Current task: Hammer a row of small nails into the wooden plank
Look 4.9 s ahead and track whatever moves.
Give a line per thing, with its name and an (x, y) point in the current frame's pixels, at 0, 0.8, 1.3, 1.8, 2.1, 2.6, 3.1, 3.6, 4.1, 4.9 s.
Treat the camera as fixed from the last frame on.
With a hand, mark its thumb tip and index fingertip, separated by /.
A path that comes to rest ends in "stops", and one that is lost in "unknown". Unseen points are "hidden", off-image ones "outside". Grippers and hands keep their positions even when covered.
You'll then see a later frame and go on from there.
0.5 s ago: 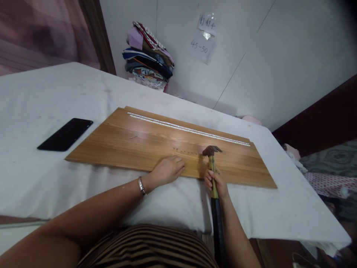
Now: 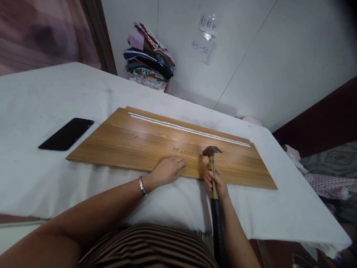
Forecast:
left hand: (184, 168)/(181, 170) (184, 168)/(181, 170) (184, 168)/(181, 171) (184, 170)/(181, 172) (184, 170)/(181, 173) (182, 170)/(178, 173) (184, 171)/(178, 173) (184, 171)/(178, 173) (184, 170)/(178, 172) (203, 156)/(202, 157)
right hand: (209, 171)/(207, 165) (210, 171)/(207, 166) (210, 171)/(207, 165) (210, 171)/(207, 165) (211, 171)/(208, 164) (213, 171)/(210, 164) (210, 171)/(206, 165) (213, 170)/(210, 164) (214, 172)/(211, 164) (217, 172)/(214, 165)

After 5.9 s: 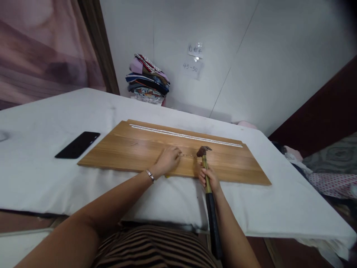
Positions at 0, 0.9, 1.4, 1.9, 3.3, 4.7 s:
left hand: (180, 155)/(182, 155) (135, 143)/(136, 145) unknown

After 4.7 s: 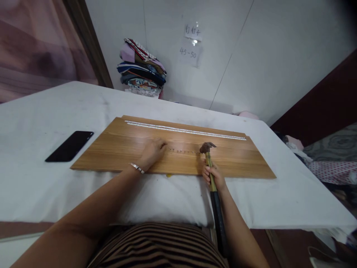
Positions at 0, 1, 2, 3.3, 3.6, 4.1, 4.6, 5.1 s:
left hand: (165, 146)/(167, 147) (167, 145)/(168, 147) (202, 150)/(205, 147) (197, 151)/(202, 142) (175, 152)/(175, 154) (168, 155)/(165, 158) stops
right hand: (206, 167)/(204, 162) (207, 166)/(204, 161) (215, 164)/(212, 158) (212, 166)/(209, 159) stops

